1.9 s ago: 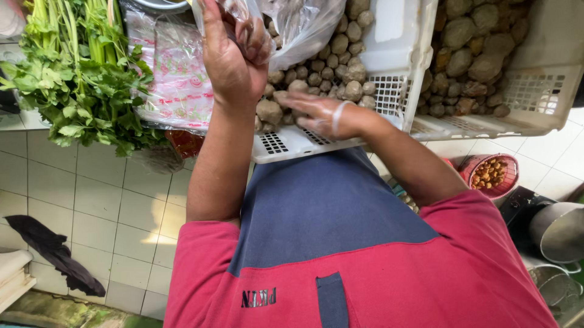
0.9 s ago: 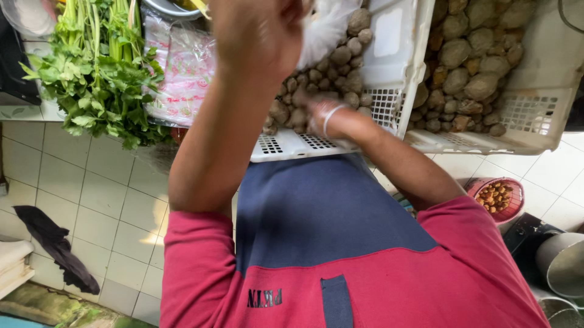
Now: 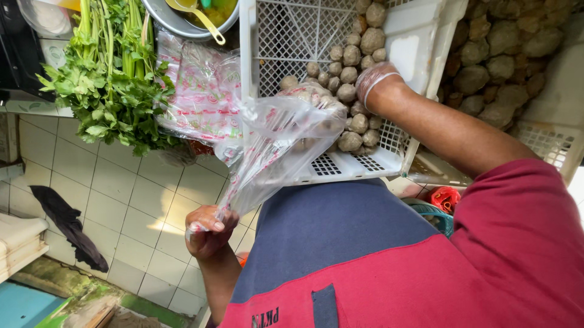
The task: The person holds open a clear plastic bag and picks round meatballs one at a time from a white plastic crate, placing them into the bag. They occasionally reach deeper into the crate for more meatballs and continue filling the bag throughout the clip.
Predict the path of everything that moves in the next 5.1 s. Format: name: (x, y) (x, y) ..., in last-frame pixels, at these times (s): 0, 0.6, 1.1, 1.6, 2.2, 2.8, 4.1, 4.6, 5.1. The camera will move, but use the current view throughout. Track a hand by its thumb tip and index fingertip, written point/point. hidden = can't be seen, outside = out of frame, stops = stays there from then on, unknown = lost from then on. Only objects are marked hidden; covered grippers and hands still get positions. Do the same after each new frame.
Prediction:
left hand: (192, 232)/(218, 230) (197, 227)/(222, 221) (192, 227)/(216, 220) (195, 231)/(218, 221) (196, 227)/(219, 217) (237, 198)/(262, 166) (208, 202)/(234, 209) (187, 213)/(216, 213) (183, 213)/(213, 213)
right hand: (371, 95)/(374, 94) (324, 57)/(337, 26) (338, 13)/(329, 5) unknown

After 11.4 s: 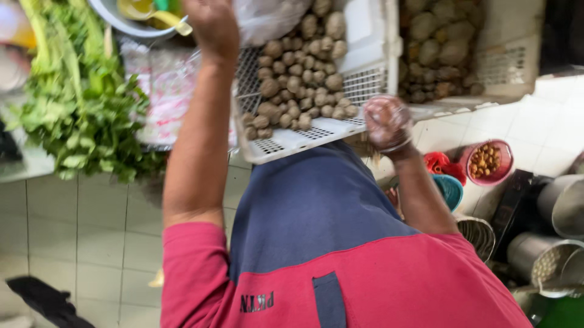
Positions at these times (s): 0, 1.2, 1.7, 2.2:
clear plastic bag with pink print: hidden (326, 82) (297, 103) (297, 111)
right hand: (358, 107)/(363, 107) (421, 83)/(417, 82) (393, 107)/(381, 105) (412, 85)/(412, 79)

